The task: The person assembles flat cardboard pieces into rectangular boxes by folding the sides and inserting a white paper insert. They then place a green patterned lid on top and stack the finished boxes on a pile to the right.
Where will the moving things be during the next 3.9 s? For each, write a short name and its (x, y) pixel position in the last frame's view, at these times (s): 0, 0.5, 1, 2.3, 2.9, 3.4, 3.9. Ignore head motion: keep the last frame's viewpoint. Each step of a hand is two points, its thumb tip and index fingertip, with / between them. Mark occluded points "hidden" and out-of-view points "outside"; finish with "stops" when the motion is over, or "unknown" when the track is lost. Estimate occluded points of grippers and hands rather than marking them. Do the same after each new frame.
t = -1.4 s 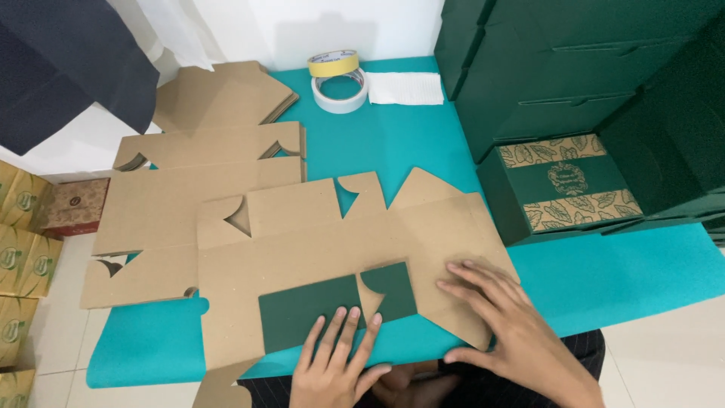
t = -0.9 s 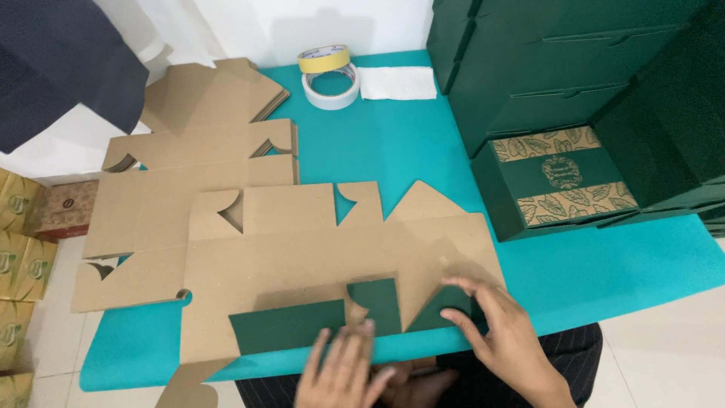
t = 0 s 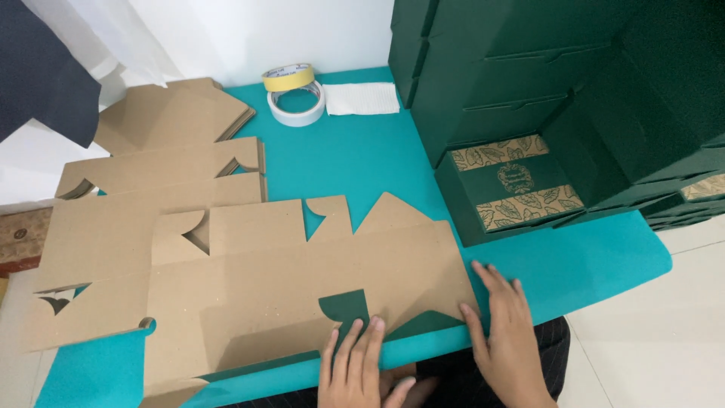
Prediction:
flat die-cut cardboard box blank: (304, 286) (307, 287) (308, 288) (316, 284) (315, 288) (322, 284) (328, 286)
left hand: (415, 373)/(384, 323) (420, 377)/(412, 353) (421, 371)/(411, 356) (425, 363)/(415, 348) (422, 352)/(419, 352) (430, 353)/(422, 347) (433, 357)/(422, 347)
right hand: (464, 306)/(476, 264) (467, 301)/(471, 260) (423, 297)/(436, 245) (400, 235)/(383, 202) (374, 286)/(375, 236) (356, 246)/(324, 190) (359, 252)/(332, 201)

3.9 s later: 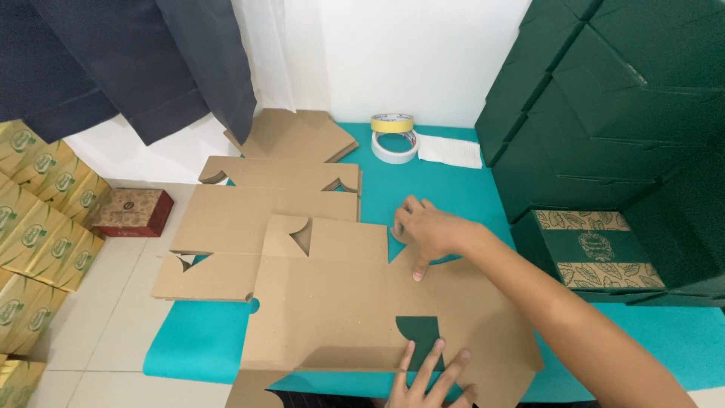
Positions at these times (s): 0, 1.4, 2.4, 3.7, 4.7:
flat die-cut cardboard box blank: (387, 307) (389, 309) (391, 310) (388, 311) (394, 321)
right hand: (419, 283)/(401, 233) (409, 292)/(396, 270) (369, 270)/(361, 221) (344, 306)/(326, 272) (355, 320)/(331, 289)

